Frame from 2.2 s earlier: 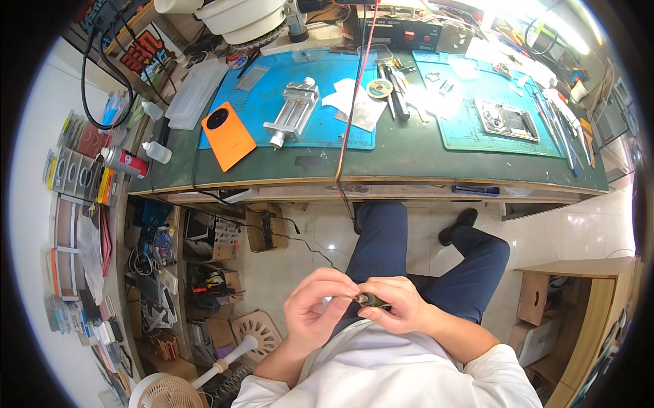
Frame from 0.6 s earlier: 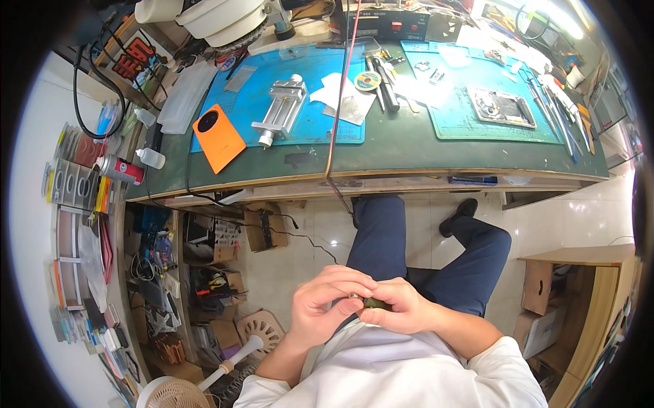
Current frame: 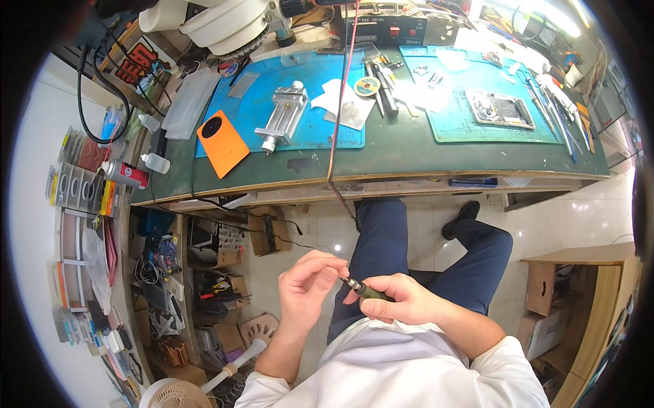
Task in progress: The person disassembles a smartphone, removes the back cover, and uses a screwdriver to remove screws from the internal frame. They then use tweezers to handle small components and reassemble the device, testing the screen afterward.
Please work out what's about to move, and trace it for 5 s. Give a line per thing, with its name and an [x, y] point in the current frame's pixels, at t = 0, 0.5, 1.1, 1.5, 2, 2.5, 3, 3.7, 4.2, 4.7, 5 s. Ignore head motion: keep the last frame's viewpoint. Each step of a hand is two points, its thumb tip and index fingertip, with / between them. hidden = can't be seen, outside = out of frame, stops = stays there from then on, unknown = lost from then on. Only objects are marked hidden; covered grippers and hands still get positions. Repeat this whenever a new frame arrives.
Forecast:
green-handled rotary tool with thin metal bit: [368, 292] [371, 291] [373, 293] [374, 293] [383, 306] [445, 257] hidden hidden hidden hidden [552, 247]
left hand: [333, 270]/[344, 265] [339, 272]/[346, 262] [342, 274]/[347, 263] [362, 288]/[363, 272] [371, 300]/[378, 296] [278, 185]/[275, 164] [246, 43]/[246, 42] [258, 25]/[257, 28] [263, 24]/[264, 27] [264, 18]/[267, 21] [252, 28]/[251, 29]
right hand: [359, 307]/[346, 303] [362, 306]/[348, 299] [363, 308]/[350, 301] [364, 308]/[356, 299] [374, 315]/[377, 324] [440, 270]/[430, 248] [523, 246]/[511, 253] [521, 237]/[508, 239] [524, 241]/[514, 243] [530, 272]/[522, 254] [556, 252]/[550, 231]

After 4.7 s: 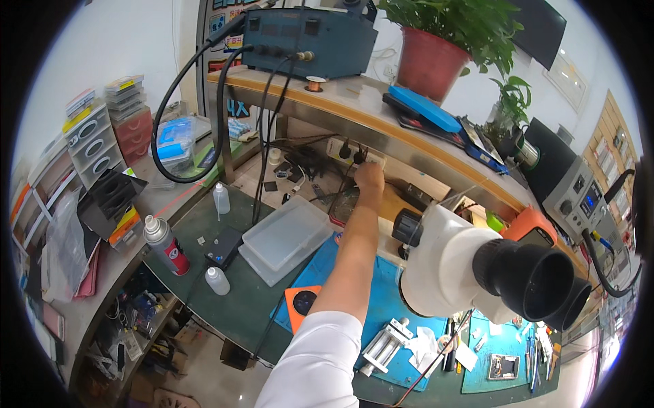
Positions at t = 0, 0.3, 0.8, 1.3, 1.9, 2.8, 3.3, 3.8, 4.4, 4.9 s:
smartphone with exposed internals: [503, 367] [503, 367] [503, 367] [503, 367] [499, 380] [492, 382] stops
left hand: [377, 170]/[376, 174] [366, 177]/[363, 175] [330, 353]/[340, 345] [459, 385]/[486, 346] [458, 397]/[486, 364] [444, 401]/[478, 360] [445, 403]/[477, 360] [447, 406]/[478, 361] stops

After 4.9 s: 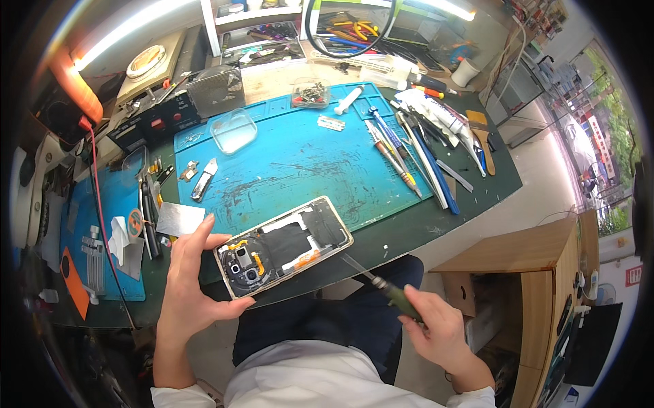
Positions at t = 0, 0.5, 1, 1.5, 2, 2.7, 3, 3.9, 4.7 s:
green-handled rotary tool with thin metal bit: [395, 295] [384, 293] [377, 294] [367, 300] [366, 301] [350, 313] [355, 311] [335, 325] [322, 328]
left hand: [247, 300]/[209, 218] [270, 310]/[222, 228] stops
right hand: [403, 316]/[405, 286] [393, 317]/[394, 289] [385, 319]/[388, 291] [376, 323]/[378, 295] [375, 325]/[376, 297] [364, 334]/[361, 308] [364, 332]/[364, 307] [351, 344]/[345, 321] [346, 345]/[332, 322]

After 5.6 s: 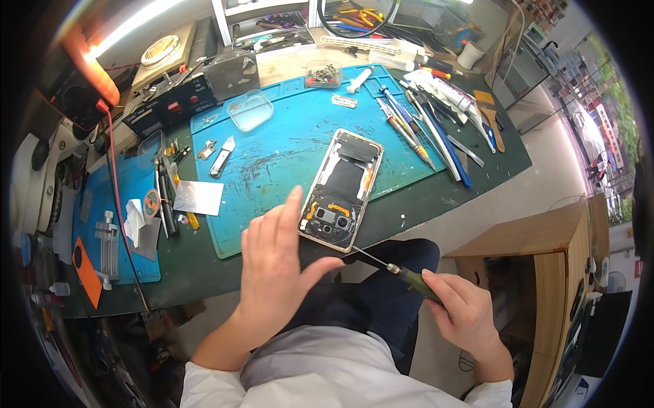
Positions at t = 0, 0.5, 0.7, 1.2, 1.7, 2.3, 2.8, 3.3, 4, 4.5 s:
green-handled rotary tool with thin metal bit: [411, 277] [403, 279] [401, 279] [399, 277] [398, 283] [400, 278] [401, 278] [400, 279] [403, 279] [394, 299]
left hand: [332, 262]/[297, 189] [311, 250]/[290, 188] stops
right hand: [430, 299]/[423, 273] [428, 296]/[416, 272] [427, 297]/[415, 273] [427, 296]/[412, 272] [425, 298]/[410, 277] [425, 296]/[411, 273] [423, 294]/[410, 272] [424, 295]/[411, 273] [424, 295]/[412, 274] [420, 309]/[404, 294]

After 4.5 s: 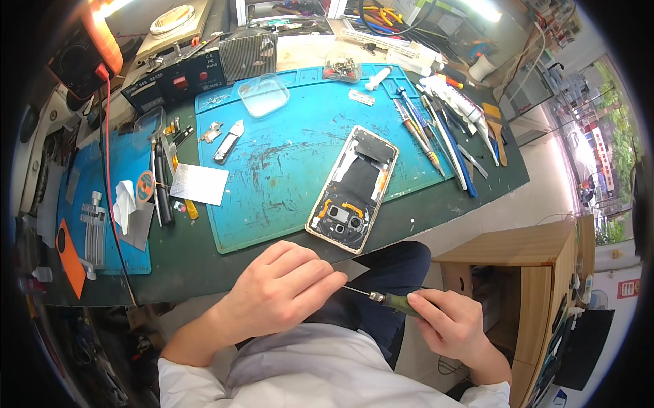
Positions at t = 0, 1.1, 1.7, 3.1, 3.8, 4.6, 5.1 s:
green-handled rotary tool with thin metal bit: [396, 302] [398, 323] [367, 349] [395, 290] [418, 280] [391, 249] [393, 246]
left hand: [323, 286]/[334, 281] [335, 298]/[344, 296] [359, 295]/[378, 302] [378, 345]/[381, 325] [293, 250]/[301, 229] [294, 245]/[295, 227] [294, 244]/[297, 228]
right hand: [419, 313]/[408, 297] [405, 343]/[402, 310] [364, 313]/[340, 311] [374, 317]/[391, 276] [432, 304]/[429, 266] [426, 269]/[407, 237] [439, 265]/[406, 234]

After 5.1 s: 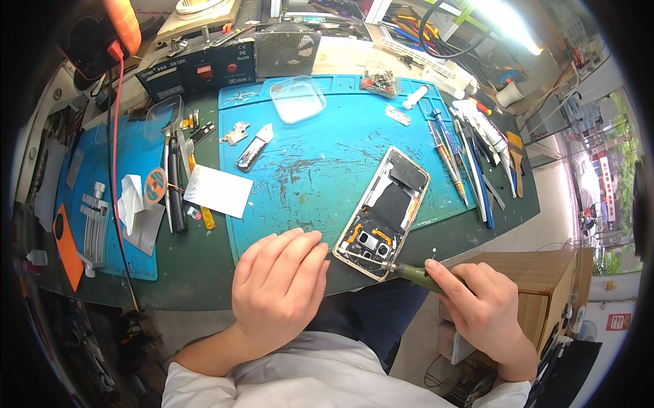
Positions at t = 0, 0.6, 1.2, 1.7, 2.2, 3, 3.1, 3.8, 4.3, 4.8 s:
green-handled rotary tool with thin metal bit: [412, 272] [411, 278] [411, 281] [417, 286] [453, 263] [444, 206] [440, 216] [435, 229] [439, 222] [438, 222]
left hand: [315, 263]/[321, 248] [315, 263]/[321, 248] [313, 263]/[327, 245] [313, 263]/[329, 246] [310, 264]/[325, 246] [322, 284]/[330, 270] [323, 284]/[331, 270] unknown
right hand: [453, 293]/[429, 263] [456, 297]/[430, 269] [447, 300]/[428, 273] [451, 303]/[433, 277] [466, 284]/[471, 249] [476, 232]/[462, 196] [478, 239]/[460, 203] [481, 251]/[456, 214] [484, 250]/[460, 210] [486, 254]/[459, 211]

